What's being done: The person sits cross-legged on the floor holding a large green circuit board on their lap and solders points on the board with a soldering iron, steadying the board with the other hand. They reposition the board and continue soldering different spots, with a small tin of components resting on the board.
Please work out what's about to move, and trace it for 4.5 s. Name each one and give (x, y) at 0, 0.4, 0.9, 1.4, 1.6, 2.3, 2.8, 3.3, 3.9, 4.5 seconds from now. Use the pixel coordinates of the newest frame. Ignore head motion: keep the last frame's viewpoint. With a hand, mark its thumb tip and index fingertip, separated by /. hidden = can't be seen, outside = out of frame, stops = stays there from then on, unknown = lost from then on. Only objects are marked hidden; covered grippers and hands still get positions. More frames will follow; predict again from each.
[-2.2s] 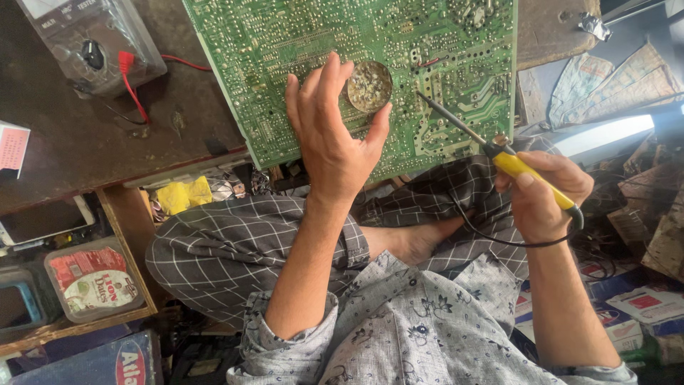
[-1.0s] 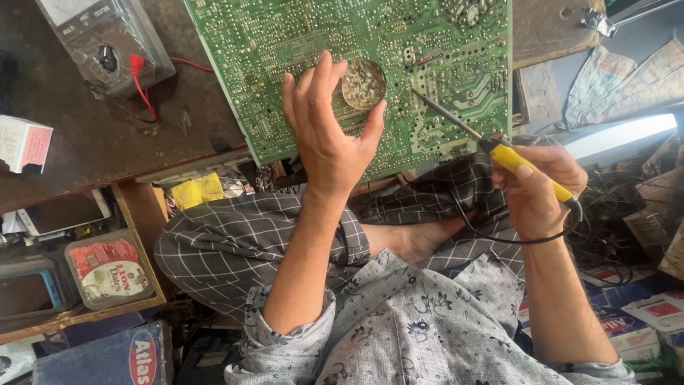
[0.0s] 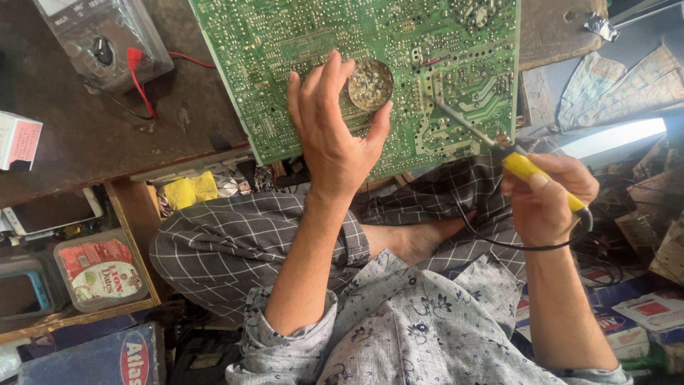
yellow-handled soldering iron: (516, 164) (513, 159) (507, 155) (503, 155) (502, 158) (510, 154) (502, 157) (497, 153) (494, 152) (488, 161)
right hand: (539, 176)/(532, 164) (539, 173)/(533, 162) (530, 168)/(520, 157) (526, 166)/(517, 156) (527, 170)/(518, 160) (535, 167)/(526, 156) (521, 169)/(519, 159) (519, 166)/(513, 156) (517, 166)/(510, 156) (508, 178)/(505, 166)

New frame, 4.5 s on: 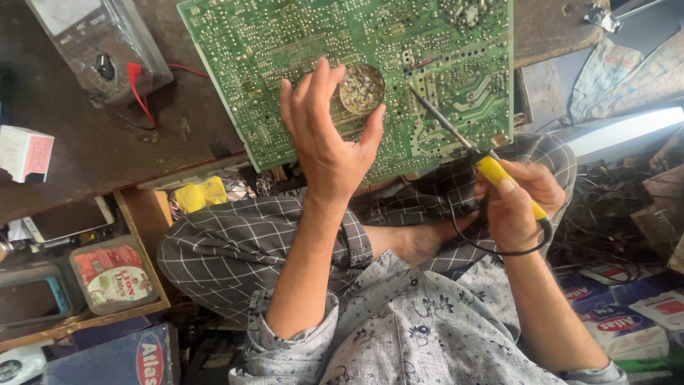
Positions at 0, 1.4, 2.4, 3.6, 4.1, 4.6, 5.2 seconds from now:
right hand: (508, 184)/(506, 171) (510, 177)/(509, 166) (514, 180)/(511, 169) (509, 178)/(506, 162) (521, 176)/(516, 165) (515, 175)/(510, 159) (525, 178)/(515, 166)

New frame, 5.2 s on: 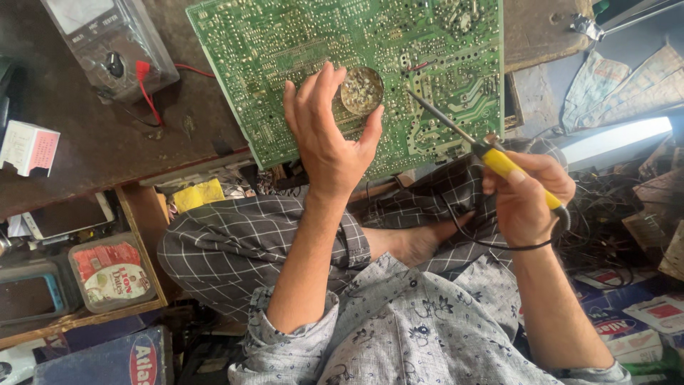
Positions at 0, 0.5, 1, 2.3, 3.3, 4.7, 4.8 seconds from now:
yellow-handled soldering iron: (493, 159) (523, 177) (506, 176) stops
right hand: (520, 173)/(511, 163) (546, 192)/(542, 183) (524, 189)/(523, 179) stops

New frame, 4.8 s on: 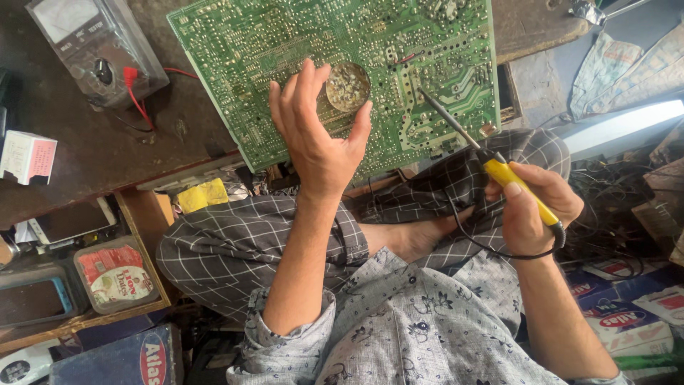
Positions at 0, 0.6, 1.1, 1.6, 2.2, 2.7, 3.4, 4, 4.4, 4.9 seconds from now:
yellow-handled soldering iron: (495, 168) (498, 165) (496, 166) (495, 166) (493, 167) (491, 169) (492, 170) (558, 162) (525, 153) (563, 161)
small round metal tin: (347, 87) (348, 87) (347, 87) (347, 87) (347, 87) (346, 88) (346, 88) (344, 89) (343, 89) (329, 71)
left hand: (369, 102)/(309, 66) (369, 102)/(309, 68) (367, 102)/(306, 65) (369, 101)/(307, 67) (367, 102)/(307, 67) (368, 102)/(306, 65) (369, 102)/(307, 69) (366, 102)/(305, 69) (366, 100)/(305, 68) (353, 87)/(278, 45)
right hand: (513, 184)/(514, 171) (520, 181)/(514, 168) (515, 182)/(513, 169) (515, 184)/(513, 171) (514, 182)/(512, 171) (509, 184)/(509, 172) (511, 184)/(510, 173) (566, 185)/(585, 171) (528, 176)/(545, 154) (565, 186)/(583, 175)

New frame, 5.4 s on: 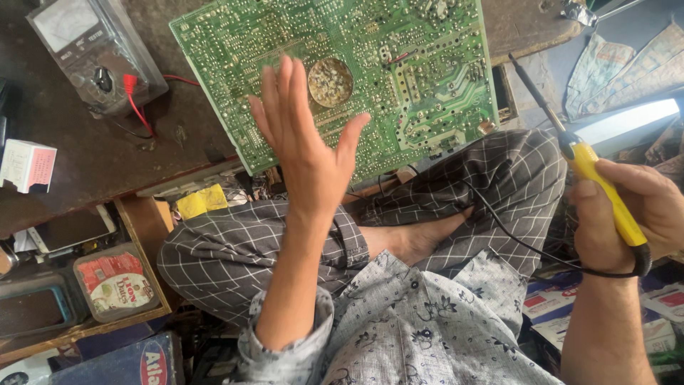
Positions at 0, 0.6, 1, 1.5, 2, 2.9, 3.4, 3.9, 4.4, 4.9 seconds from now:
yellow-handled soldering iron: (582, 158) (616, 153) (560, 157) (524, 146) (511, 147) (503, 153) (501, 152) (520, 144) stops
left hand: (374, 108)/(296, 56) outside (409, 261)/(393, 236) (399, 233)/(380, 197) (399, 229)/(369, 195) (396, 231)/(368, 197) (400, 229)/(375, 185) (448, 145)/(437, 107) (444, 161)/(433, 103) (440, 160)/(432, 104)
right hand: (591, 186)/(604, 176) (623, 191)/(632, 174) (569, 184)/(589, 174) (533, 168)/(550, 146) (521, 176)/(533, 154) (507, 177)/(517, 162) (506, 175)/(519, 155) (524, 172)/(535, 152) (527, 166)/(537, 143) (523, 165)/(533, 147)

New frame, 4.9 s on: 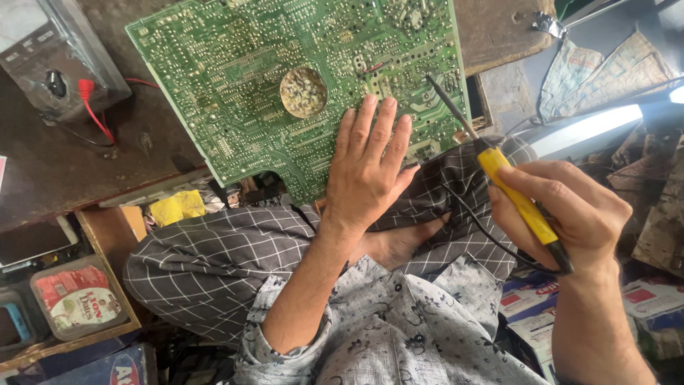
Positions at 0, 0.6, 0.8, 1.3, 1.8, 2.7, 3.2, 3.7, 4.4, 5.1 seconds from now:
yellow-handled soldering iron: (493, 161) (492, 162) (492, 159) (487, 165) (487, 167) (492, 164) (498, 176) (372, 171) (412, 173) (377, 164)
left hand: (417, 172)/(408, 118) (416, 172)/(409, 119) (416, 173)/(408, 119) (418, 172)/(408, 117) (416, 172)/(407, 119) (417, 171)/(408, 117) (417, 179)/(401, 122) (318, 123)/(235, 86) (321, 114)/(272, 90) (319, 115)/(272, 93)
right hand: (496, 183)/(505, 167) (494, 181)/(505, 165) (495, 184)/(504, 166) (490, 183)/(498, 169) (491, 187)/(499, 170) (494, 185)/(505, 169) (501, 201)/(517, 185) (387, 193)/(392, 179) (422, 194)/(430, 176) (391, 184)/(394, 168)

